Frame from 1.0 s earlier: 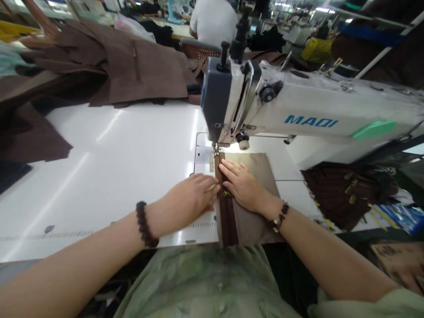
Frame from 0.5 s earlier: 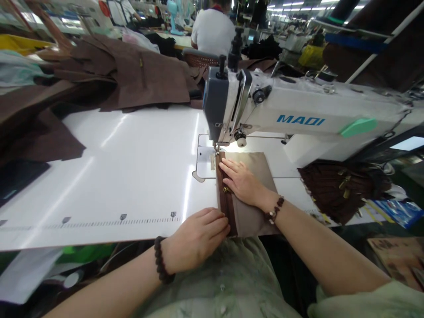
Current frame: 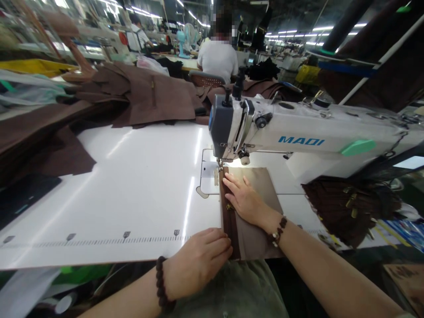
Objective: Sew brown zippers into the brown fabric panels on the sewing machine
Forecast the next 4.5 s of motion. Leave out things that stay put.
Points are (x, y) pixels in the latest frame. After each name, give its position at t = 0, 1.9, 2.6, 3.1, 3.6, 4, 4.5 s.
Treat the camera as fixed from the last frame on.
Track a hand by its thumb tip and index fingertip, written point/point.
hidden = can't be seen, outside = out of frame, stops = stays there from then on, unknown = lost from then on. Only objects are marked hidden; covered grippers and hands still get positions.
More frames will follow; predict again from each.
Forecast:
brown fabric panel with zipper slit: hidden outside outside outside (144, 199) (148, 199) (171, 178)
left hand: (232, 257)/(238, 253) outside outside (134, 171)/(135, 182) (195, 256)/(206, 218) (193, 253)/(208, 230) (220, 197)/(226, 188)

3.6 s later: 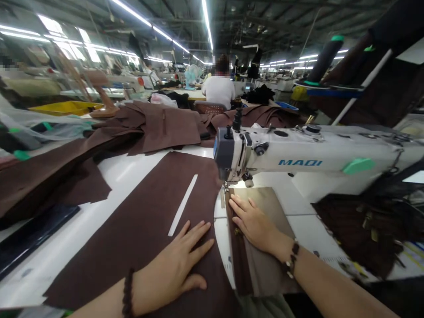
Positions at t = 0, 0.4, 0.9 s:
brown fabric panel with zipper slit: (156, 225) (160, 225) (181, 203)
left hand: (206, 290)/(215, 245) (203, 287)/(218, 258) (228, 221)/(234, 211)
right hand: (236, 217)/(228, 202) (235, 217)/(228, 201) (240, 227)/(230, 204)

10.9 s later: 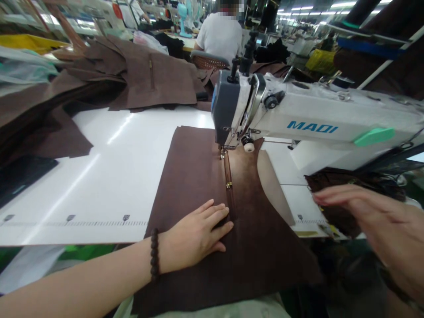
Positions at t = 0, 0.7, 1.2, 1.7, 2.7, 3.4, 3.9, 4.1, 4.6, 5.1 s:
brown fabric panel with zipper slit: (222, 221) (215, 204) (214, 199) (209, 184) (211, 167) (211, 164) (210, 158) (210, 157) stops
brown zipper with beige pocket lining: (270, 187) (269, 181) (266, 172) (260, 165) hidden hidden hidden hidden hidden hidden
left hand: (227, 248)/(233, 225) (227, 244)/(233, 224) (225, 220)/(231, 206) (221, 198)/(228, 191) (219, 179)/(226, 171) (224, 188)/(228, 173) (223, 180)/(227, 169) (222, 176)/(226, 165) stops

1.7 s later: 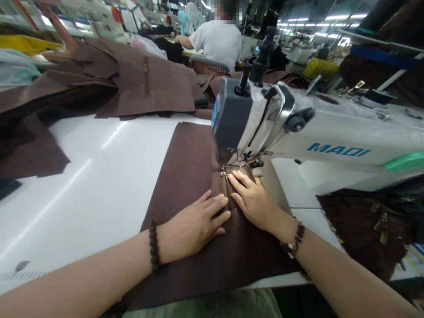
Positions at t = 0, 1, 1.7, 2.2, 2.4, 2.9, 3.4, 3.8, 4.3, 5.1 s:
brown fabric panel with zipper slit: (209, 208) (210, 186) (211, 182) (209, 174) (210, 172) (209, 170) (210, 170) (211, 169) (211, 169) (253, 188)
brown zipper with beige pocket lining: (268, 184) hidden hidden hidden hidden hidden hidden hidden hidden (270, 230)
left hand: (223, 227)/(231, 217) (221, 203)/(228, 192) (226, 212)/(231, 194) (225, 202)/(229, 188) (224, 197)/(228, 184) (225, 193)/(226, 181) (226, 195)/(228, 183) (225, 194)/(228, 183) (224, 194)/(228, 183) (223, 233)/(224, 196)
right hand: (233, 192)/(228, 176) (227, 179)/(227, 175) (230, 176)/(228, 180) (230, 171)/(228, 177) (232, 170)/(230, 175) (234, 171)/(231, 175) unknown

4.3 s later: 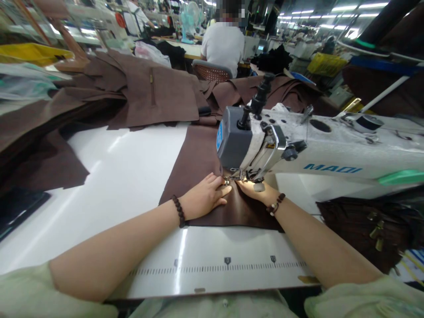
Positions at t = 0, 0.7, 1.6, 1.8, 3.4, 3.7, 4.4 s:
brown fabric panel with zipper slit: (215, 177) (255, 197) (263, 193) (263, 193) hidden (286, 199) (280, 205)
brown zipper with beige pocket lining: hidden (270, 237) (270, 232) (270, 232) (254, 253) (262, 248) hidden
left hand: (228, 202)/(232, 191) (228, 239)/(228, 204) (221, 204)/(228, 197) (223, 200)/(227, 199) unknown

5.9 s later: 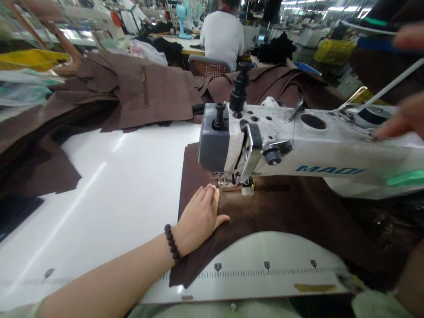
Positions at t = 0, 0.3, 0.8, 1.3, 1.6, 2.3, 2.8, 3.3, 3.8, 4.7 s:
brown fabric panel with zipper slit: (265, 208) (266, 208) (264, 204) (261, 203) (263, 207) (263, 206) (265, 205) (257, 199) (242, 241) (238, 248)
left hand: (228, 219)/(221, 193) (228, 219)/(219, 192) (228, 213)/(219, 190) (228, 213)/(220, 189) (229, 211)/(221, 189) (229, 208)/(220, 189) (229, 206)/(221, 190) (224, 206)/(220, 186) (222, 217)/(224, 203) (221, 215)/(226, 207)

